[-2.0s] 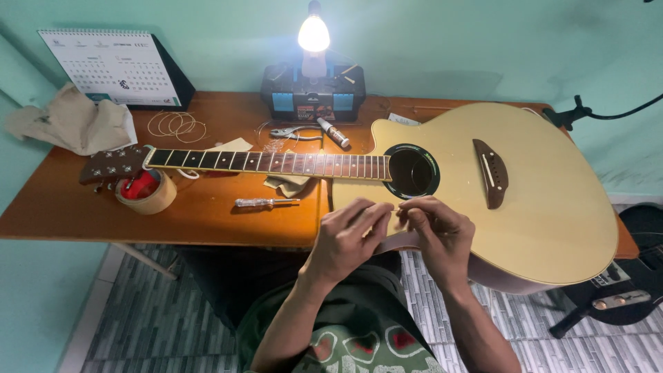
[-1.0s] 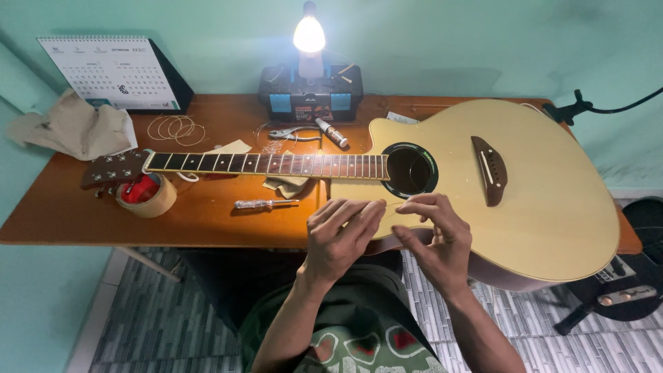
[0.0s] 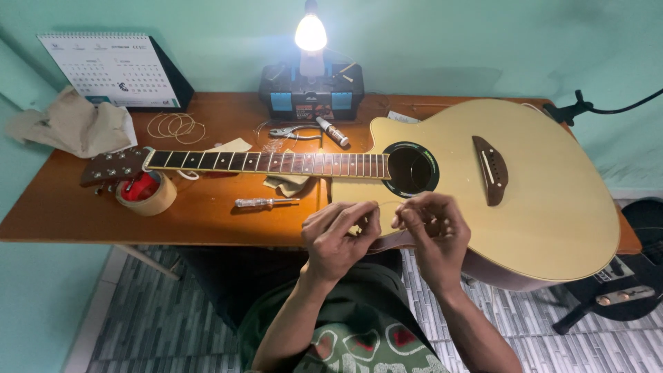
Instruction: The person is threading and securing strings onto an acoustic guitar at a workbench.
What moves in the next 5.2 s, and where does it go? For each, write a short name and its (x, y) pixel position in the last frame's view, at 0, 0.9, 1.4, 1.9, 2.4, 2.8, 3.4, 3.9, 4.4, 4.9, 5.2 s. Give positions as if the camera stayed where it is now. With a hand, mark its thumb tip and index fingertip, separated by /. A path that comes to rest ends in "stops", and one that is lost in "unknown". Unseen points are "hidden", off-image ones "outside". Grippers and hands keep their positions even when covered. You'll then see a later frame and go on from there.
thin metal guitar string: (388, 203) (385, 206) (381, 216) (375, 214) (377, 208) (382, 238) (383, 216) (383, 206) (384, 210) (389, 212) (385, 203)
left hand: (375, 206)/(378, 208) (381, 209)/(382, 209) (374, 219)/(367, 228) (367, 207)/(361, 227) (380, 207)/(375, 227) (378, 234)/(370, 246) (373, 208)/(377, 235) (368, 204)/(385, 224) (371, 206)/(390, 218) (379, 250)/(382, 233) (372, 235)/(368, 218)
right hand: (403, 211)/(410, 205) (398, 224)/(388, 194) (390, 219)/(385, 197) (384, 220)/(395, 191) (381, 217)/(374, 204) (408, 231)/(394, 259) (397, 217)/(394, 213) (416, 216)/(412, 191) (396, 212)/(395, 210) (407, 206)/(402, 207) (414, 202)/(410, 201)

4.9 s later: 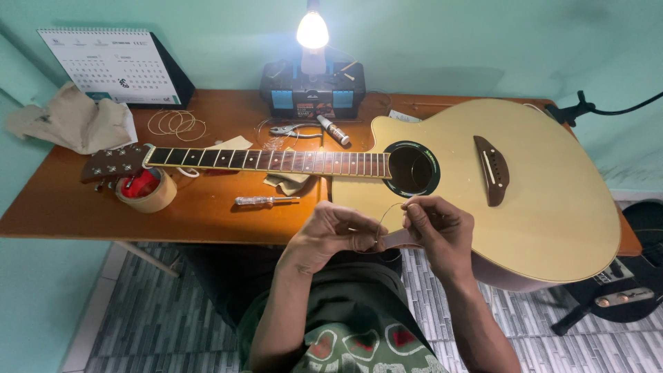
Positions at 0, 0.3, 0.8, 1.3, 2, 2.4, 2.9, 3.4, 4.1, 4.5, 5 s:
thin metal guitar string: (390, 209) (386, 201) (380, 204) (315, 178) (249, 152) hidden hidden hidden (358, 201) (355, 201) (459, 193)
left hand: (379, 248)/(383, 231) (372, 233)/(368, 215) (370, 235)/(364, 221) (284, 187)/(282, 189) (238, 183)/(237, 187) (236, 176)/(238, 182) (253, 190)/(253, 195) (261, 191)/(261, 200) (264, 192)/(264, 201) (282, 196)/(283, 198) (441, 215)/(443, 204)
right hand: (407, 204)/(402, 205) (414, 200)/(410, 199) (403, 208)/(399, 205) (359, 162)/(360, 172) (223, 120)/(221, 116) (234, 118)/(226, 114) (283, 131)/(290, 132) (375, 121)/(363, 117) (444, 192)/(453, 179) (423, 207)/(427, 192) (467, 187)/(481, 173)

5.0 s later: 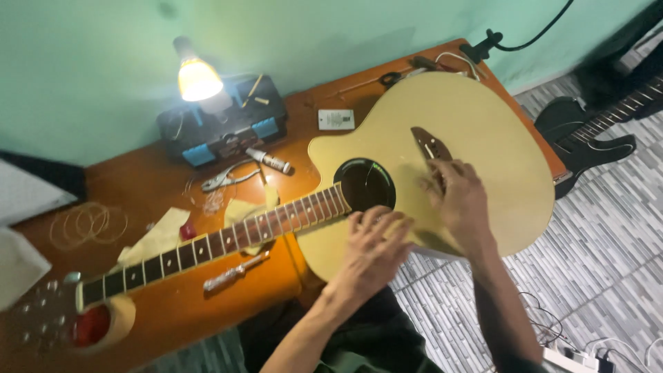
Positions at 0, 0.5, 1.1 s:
thin metal guitar string: (416, 202) (404, 208) (389, 251)
left hand: (411, 241)/(408, 229) (400, 227)/(402, 210) (376, 262)/(383, 254)
right hand: (420, 184)/(428, 166) (399, 200)/(414, 181) (382, 172)/(388, 172)

